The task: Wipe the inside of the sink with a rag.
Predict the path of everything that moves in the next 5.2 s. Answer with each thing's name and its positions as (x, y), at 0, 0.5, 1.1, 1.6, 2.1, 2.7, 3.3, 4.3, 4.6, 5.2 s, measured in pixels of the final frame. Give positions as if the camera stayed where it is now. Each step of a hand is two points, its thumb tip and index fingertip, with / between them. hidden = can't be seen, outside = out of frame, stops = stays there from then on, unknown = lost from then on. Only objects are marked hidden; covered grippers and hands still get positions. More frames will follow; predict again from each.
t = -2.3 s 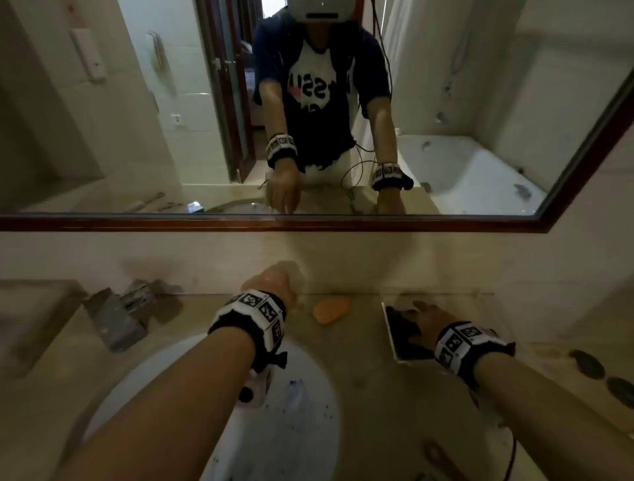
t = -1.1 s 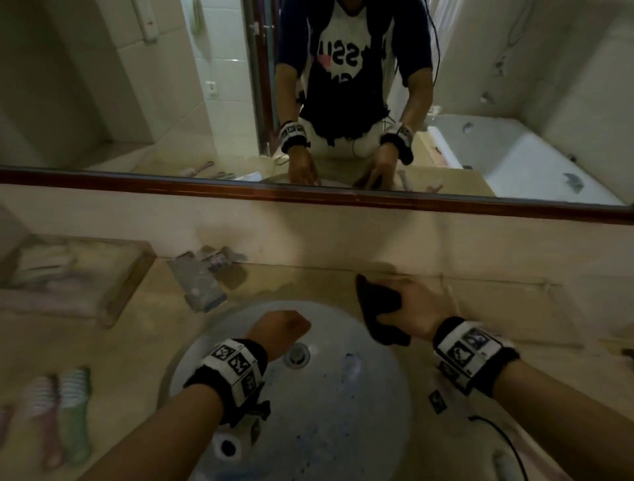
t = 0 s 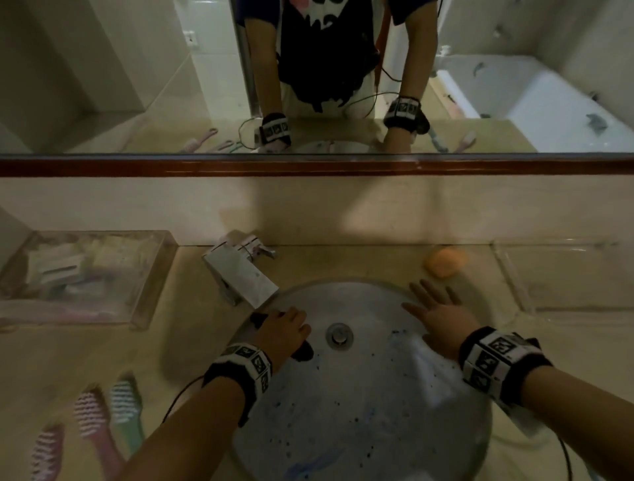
dark rag: (287, 339) (278, 377) (267, 427) (270, 451) (264, 451) (269, 404) (278, 364) (288, 326) (274, 335) (308, 333)
right hand: (422, 330)/(402, 297) (454, 374)/(424, 307) (453, 367)/(426, 304) (454, 360)/(426, 305) (452, 358)/(426, 305) (451, 356)/(426, 306) (458, 368)/(429, 314) (451, 359)/(424, 315) stops

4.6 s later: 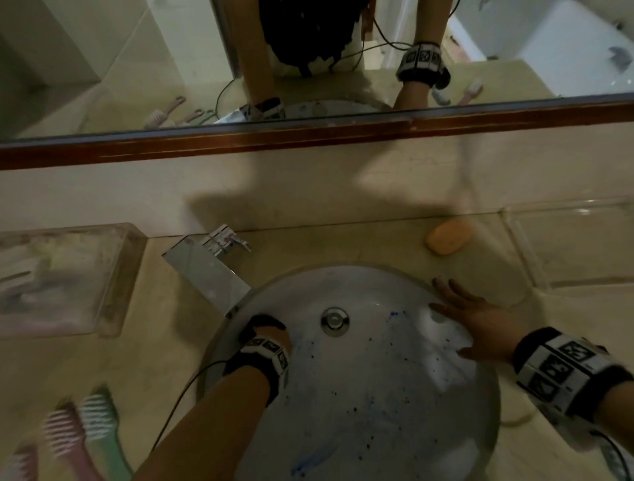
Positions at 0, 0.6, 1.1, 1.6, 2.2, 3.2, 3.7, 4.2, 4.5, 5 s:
dark rag: (263, 326) (297, 326) (307, 379) (310, 331) (320, 314) (311, 317) (334, 299) (275, 347) (293, 440) (289, 388)
left hand: (281, 346)/(275, 336) (300, 323)/(293, 324) (299, 367)/(294, 371) (316, 338)/(309, 335) (312, 307)/(310, 302) (299, 348)/(297, 320) (307, 325)/(318, 317) (289, 362)/(284, 351) (294, 416)/(291, 408) (299, 397)/(289, 400)

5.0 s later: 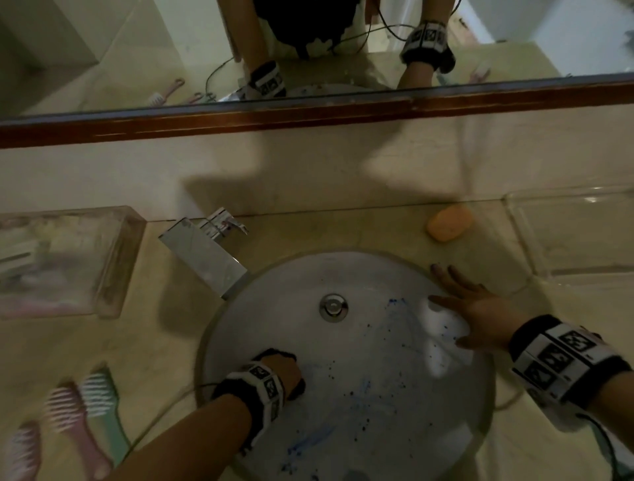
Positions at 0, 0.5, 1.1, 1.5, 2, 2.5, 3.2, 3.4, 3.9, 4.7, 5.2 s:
dark rag: (287, 372) (309, 350) (351, 374) (304, 323) (344, 375) (324, 366) (259, 423) (277, 466) (291, 435) (320, 444) (260, 387)
left hand: (297, 381)/(287, 383) (307, 359)/(299, 352) (332, 363)/(337, 366) (329, 338)/(313, 331) (332, 366)/(330, 370) (333, 385)/(332, 397) (273, 428)/(248, 413) (267, 445)/(258, 454) (276, 416)/(296, 412) (300, 417)/(314, 413) (271, 392)/(254, 371)

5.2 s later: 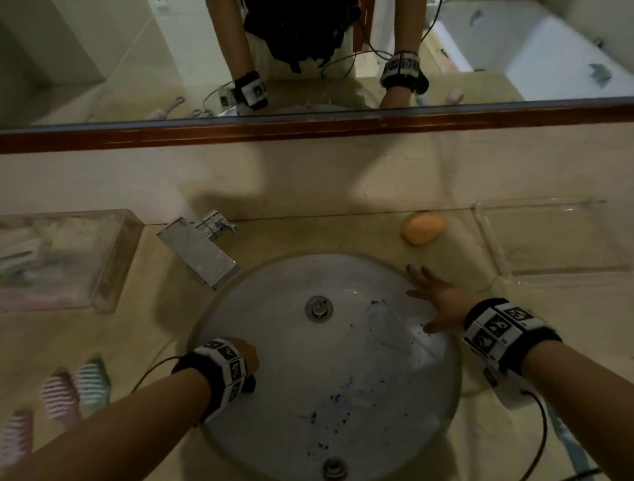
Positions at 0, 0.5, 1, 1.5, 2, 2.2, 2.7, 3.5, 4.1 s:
dark rag: (247, 381) (301, 420) (256, 339) (305, 361) (307, 423) (307, 452) (266, 449) (322, 457) (345, 442)
left hand: (257, 385)/(242, 367) (286, 406)/(286, 407) (285, 342)/(277, 352) (303, 361)/(293, 370) unknown

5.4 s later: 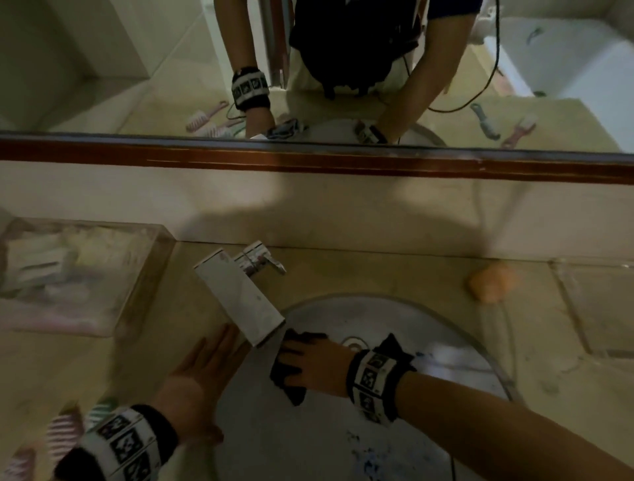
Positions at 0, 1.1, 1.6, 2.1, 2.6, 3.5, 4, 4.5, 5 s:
dark rag: (291, 365) (330, 324) (423, 378) (469, 367) (462, 356) (453, 439) outside outside outside
left hand: (230, 475)/(242, 333) (237, 435)/(236, 333) (234, 438)/(241, 334) (231, 446)/(240, 337) (228, 443)/(238, 336) unknown
right hand: (318, 392)/(307, 386) (331, 379)/(329, 360) (408, 373)/(401, 335) (432, 381)/(430, 351) (424, 363)/(420, 337) unknown

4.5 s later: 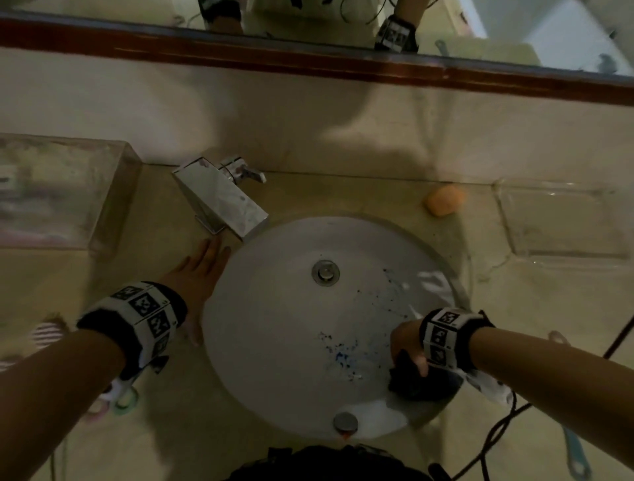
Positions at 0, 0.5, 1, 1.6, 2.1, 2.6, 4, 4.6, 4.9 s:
dark rag: (420, 381) (415, 371) (361, 348) (331, 355) (311, 371) (304, 346) (359, 314) (387, 310) (366, 281)
right hand: (424, 366)/(410, 365) (418, 364)/(396, 356) (351, 362)/(366, 352) (314, 353)/(335, 353) (304, 369)/(314, 363) (293, 340)/(307, 340) (361, 309)/(352, 291) (382, 305)/(379, 294) (370, 290)/(367, 282)

